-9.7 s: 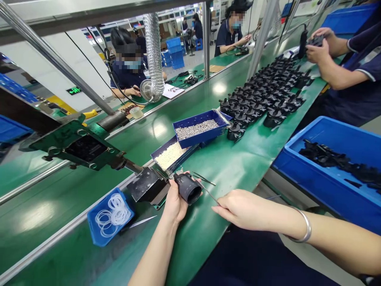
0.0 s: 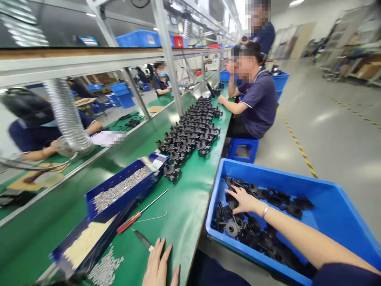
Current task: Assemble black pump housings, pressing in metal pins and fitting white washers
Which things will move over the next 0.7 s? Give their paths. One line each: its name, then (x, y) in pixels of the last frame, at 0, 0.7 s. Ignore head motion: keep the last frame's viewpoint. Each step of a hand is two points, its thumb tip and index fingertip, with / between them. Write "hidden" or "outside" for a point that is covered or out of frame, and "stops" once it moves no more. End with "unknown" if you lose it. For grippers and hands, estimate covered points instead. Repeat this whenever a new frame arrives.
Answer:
left hand: (171, 264)/(171, 247) (151, 212)/(149, 210)
right hand: (236, 213)/(227, 191) (238, 222)/(231, 207)

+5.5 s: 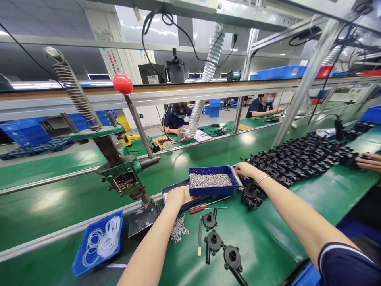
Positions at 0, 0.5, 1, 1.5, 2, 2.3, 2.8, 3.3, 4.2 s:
black pump cover with spout: (233, 257) (233, 257) (233, 257) (233, 257) (233, 257) (233, 268) (199, 282) outside outside
small white shaft pin: hidden (238, 194) (184, 278) (176, 284) (206, 277) (231, 261) outside (186, 260) outside
small cream washer: hidden hidden (178, 280) (172, 283) (205, 274) (229, 259) outside (184, 256) outside
left hand: (189, 194)/(184, 192) (193, 231)/(192, 236) (177, 278)/(179, 277) (172, 278)/(175, 282) (195, 284)/(200, 268) outside/(215, 259) outside/(201, 269) outside/(157, 268) outside/(157, 270)
right hand: (231, 167)/(232, 166) (238, 193)/(237, 192) (190, 280)/(189, 280) outside (211, 282)/(212, 285) (237, 267)/(240, 275) outside (183, 270)/(186, 273) outside

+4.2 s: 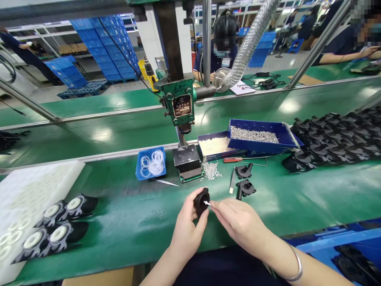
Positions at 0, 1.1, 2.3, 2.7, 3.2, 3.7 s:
black pump cover with spout: (202, 202) hidden (201, 182) (197, 188) (201, 196) (200, 194)
black pump body with white rotor: (64, 235) (64, 238) (196, 198) (195, 199) (193, 202) (195, 204)
left hand: (207, 210)/(202, 191) (75, 245)/(65, 221) (204, 210)/(190, 183) (204, 210)/(190, 181) (204, 210)/(198, 190) (206, 212)/(198, 191)

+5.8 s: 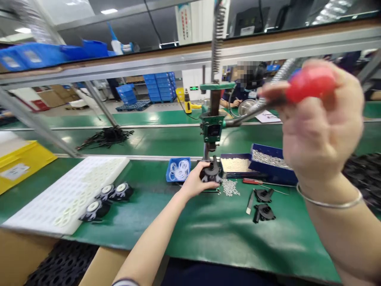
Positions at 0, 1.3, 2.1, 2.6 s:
black pump cover with spout: (211, 168) (227, 212) (228, 206) (228, 206)
black pump body with white rotor: (211, 176) (228, 220) (228, 214) (228, 214)
press lever with red knob: (265, 106) hidden (242, 75) (242, 75)
left hand: (220, 186)/(212, 167) (240, 235)/(229, 206) (233, 205)/(230, 193) (227, 201)/(224, 200)

